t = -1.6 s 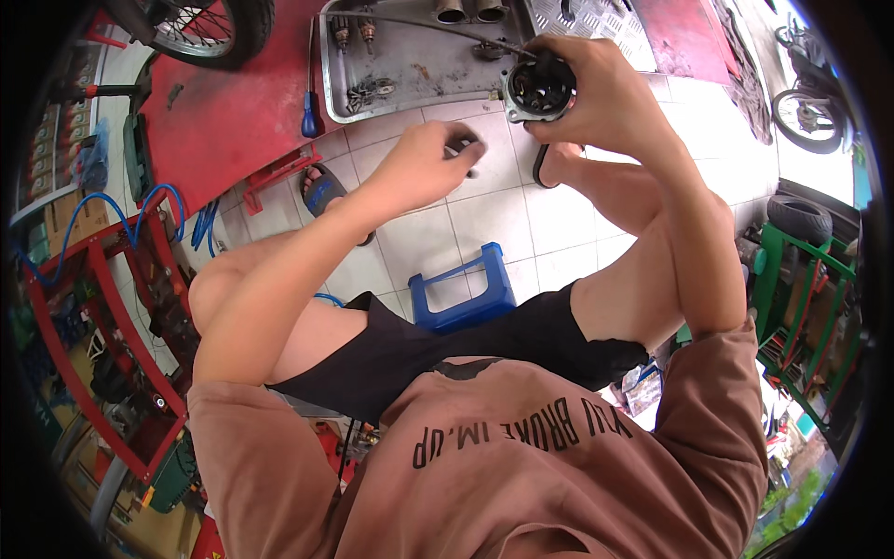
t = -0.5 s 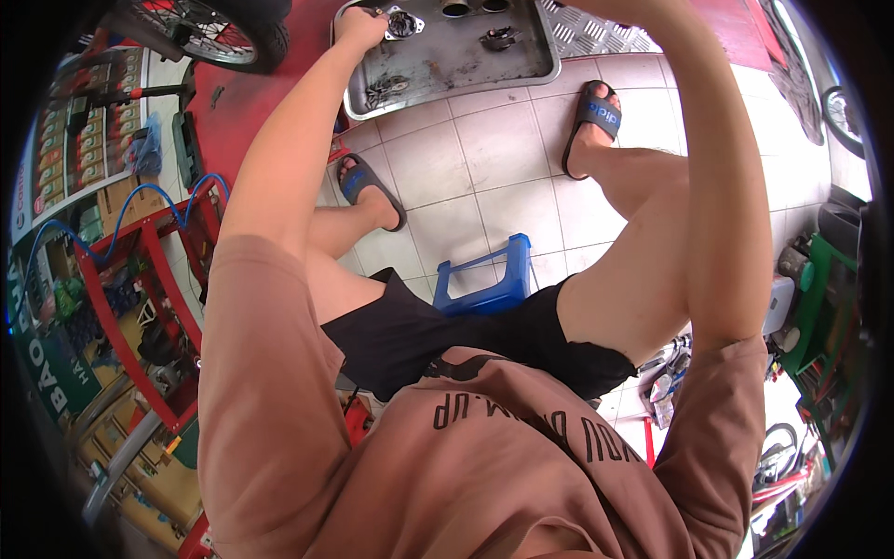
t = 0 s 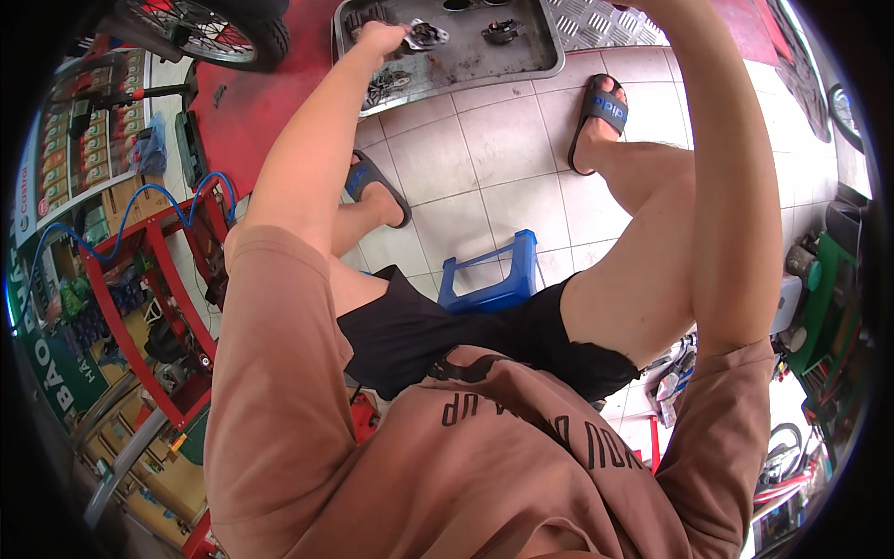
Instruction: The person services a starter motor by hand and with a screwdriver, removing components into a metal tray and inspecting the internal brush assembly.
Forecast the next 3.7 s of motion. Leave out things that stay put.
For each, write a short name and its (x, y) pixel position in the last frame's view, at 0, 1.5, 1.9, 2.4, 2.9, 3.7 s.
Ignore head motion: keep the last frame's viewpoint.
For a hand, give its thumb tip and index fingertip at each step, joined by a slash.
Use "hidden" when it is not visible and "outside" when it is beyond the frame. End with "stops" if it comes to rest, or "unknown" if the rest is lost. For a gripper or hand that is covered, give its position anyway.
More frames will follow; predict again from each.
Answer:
silver starter motor end cap: (425, 36) (456, 51) stops
left hand: (406, 29)/(400, 38) (400, 87)/(377, 88) (391, 72)/(372, 71) (434, 63)/(421, 54) (387, 48)/(377, 40) (317, 92)/(317, 73)

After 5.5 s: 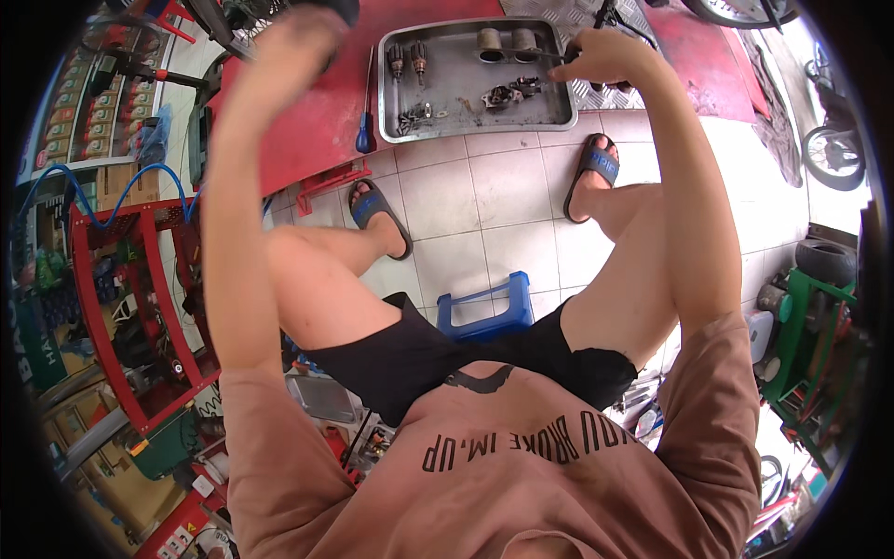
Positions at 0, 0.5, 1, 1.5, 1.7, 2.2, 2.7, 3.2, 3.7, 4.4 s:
black-handled screwdriver: (556, 56) (531, 54) (547, 53) (535, 60) (539, 60) (544, 52) (546, 51) (550, 64) (561, 70) (555, 81)
left hand: (307, 51)/(314, 43) (403, 112)/(396, 101) (404, 132)/(402, 122) (406, 135)/(402, 125) (404, 134)/(400, 124) (409, 135)/(405, 124) (415, 135)/(411, 124) stops
right hand: (553, 80)/(580, 66) (531, 80)/(551, 55) (570, 59)/(559, 48) (555, 62)/(547, 50) (559, 63)/(553, 52) (561, 57)/(557, 46) (568, 63)/(559, 50) (574, 69)/(567, 59) (585, 78)/(573, 66) (580, 92)/(566, 78)

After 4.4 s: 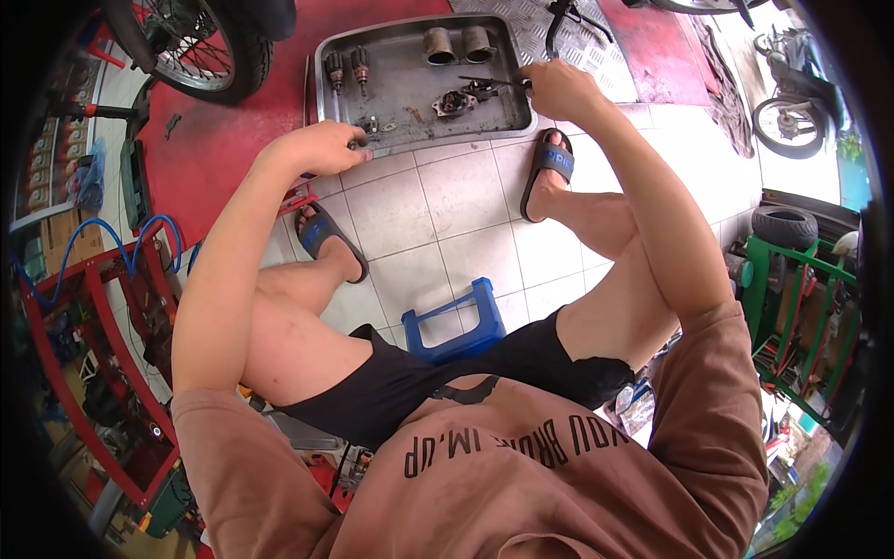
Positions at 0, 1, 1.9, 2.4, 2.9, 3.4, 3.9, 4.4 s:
dark starter motor brush housing: (479, 89) (479, 89) (479, 89) (467, 89) (457, 78) (434, 56) (369, 84) (361, 65)
black-handled screwdriver: (514, 84) hidden hidden hidden hidden (563, 59) (517, 84) (514, 97)
left hand: (368, 156)/(361, 142) (450, 110)/(425, 73) (423, 95)/(411, 82) (467, 107)/(431, 81) (490, 108)/(471, 79) (437, 84)/(402, 61) (376, 50)/(386, 64) (390, 73)/(391, 63)
right hand: (543, 95)/(526, 79) (534, 48)/(536, 47) (557, 39)/(547, 36) (549, 44)/(541, 39) (580, 53)/(570, 49) (586, 68)/(567, 57) (524, 95)/(528, 75) (519, 117)/(519, 103)

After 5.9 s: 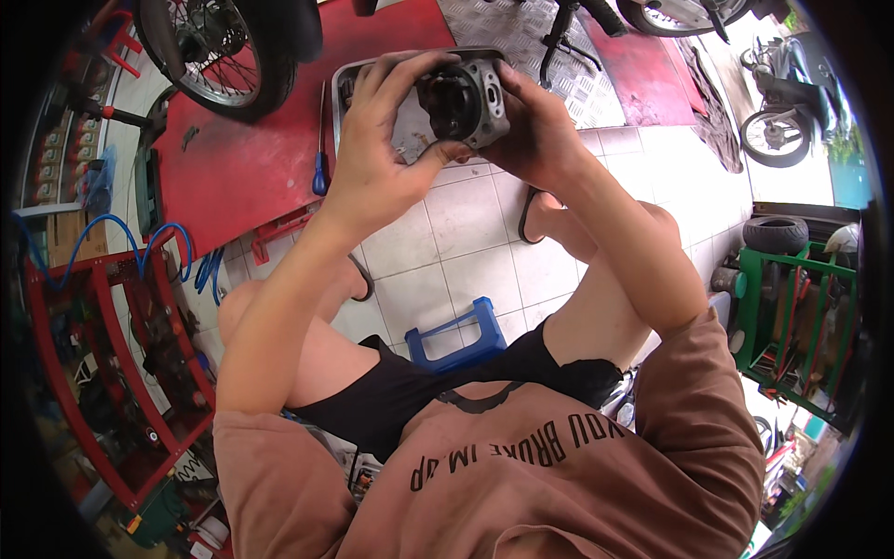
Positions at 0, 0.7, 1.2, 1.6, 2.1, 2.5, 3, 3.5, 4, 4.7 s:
dark starter motor brush housing: (464, 101) (536, 98) (600, 99) (590, 80) (601, 58) (540, 27) (515, 95) (485, 98) (487, 84) (446, 82)
brass brush terminal strip: hidden (421, 139) (421, 139) (418, 130) (414, 116) (420, 60) (409, 63) (440, 89) (465, 88) (450, 88)
left hand: (463, 145)/(450, 60) (370, 93)/(360, 80) (395, 147)/(395, 139) (408, 136)/(409, 130) (409, 113)/(407, 101) (392, 56)/(395, 48) (368, 82)/(357, 41) (412, 102)/(402, 74) (429, 89)/(430, 62) (411, 76)/(413, 65)
right hand: (503, 54)/(440, 69) (517, 25)/(497, 37) (567, 3)/(546, 18) (571, 9)/(549, 24) (560, 29)/(538, 36) (610, 57)/outside (564, 142)/(484, 14) (539, 152)/(462, 16) (544, 128)/(471, 16) (490, 55)/(439, 52)

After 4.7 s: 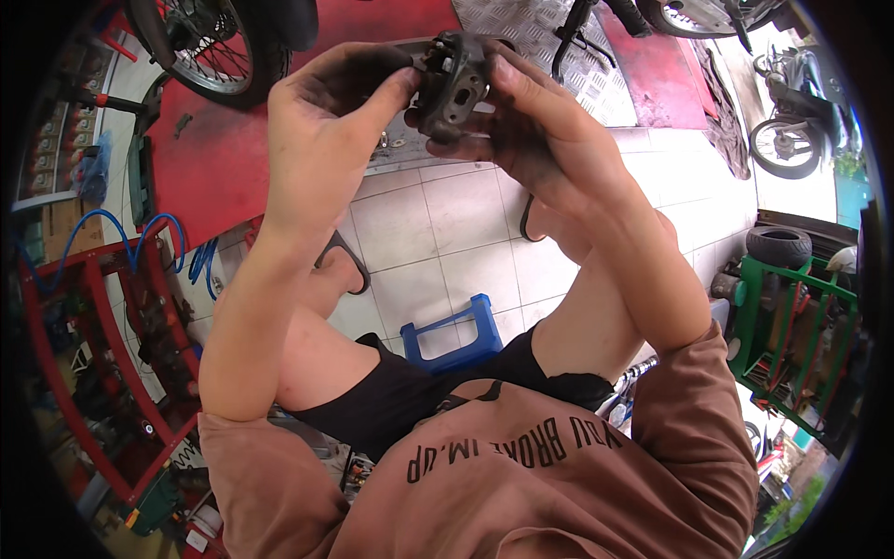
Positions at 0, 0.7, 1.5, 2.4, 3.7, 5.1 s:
dark starter motor brush housing: (451, 87) (449, 88) (456, 103) (471, 92) (465, 103) (486, 101)
brass brush terminal strip: (456, 97) (442, 93) (447, 116) (454, 105) hidden hidden
left hand: (410, 75)/(413, 62) (411, 85)/(404, 59) (418, 112)/(418, 80) (421, 103)/(419, 76) (436, 121)/(436, 101) (449, 136)/(457, 116)
right hand: (505, 56)/(444, 47) (506, 97)/(454, 38) (464, 73)/(430, 45) (549, 66)/(473, 11) (535, 75)/(460, 14) (651, 126)/(480, 27)

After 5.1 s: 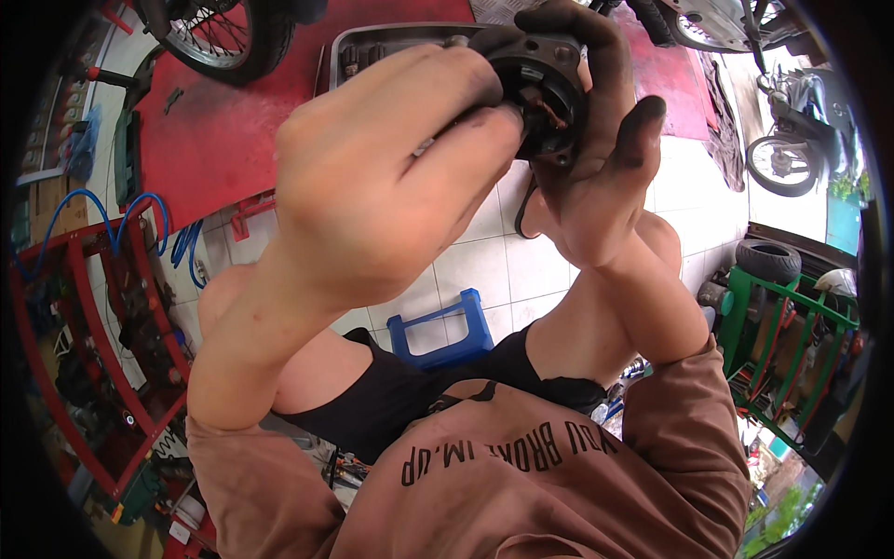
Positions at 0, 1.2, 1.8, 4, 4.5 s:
dark starter motor brush housing: (538, 98) (529, 93) (487, 91) (662, 90) (604, 154)
brass brush terminal strip: hidden hidden (517, 129) (642, 135) (574, 211)
left hand: (485, 131)/(505, 111) (494, 137)/(518, 111) (474, 83)/(478, 78) (541, 134)/(555, 6) (528, 235)/(554, 119)
right hand: (712, 158)/(534, 16) (585, 48)/(514, 25) (536, 77)/(484, 39) (703, 216)/outside (638, 289)/outside

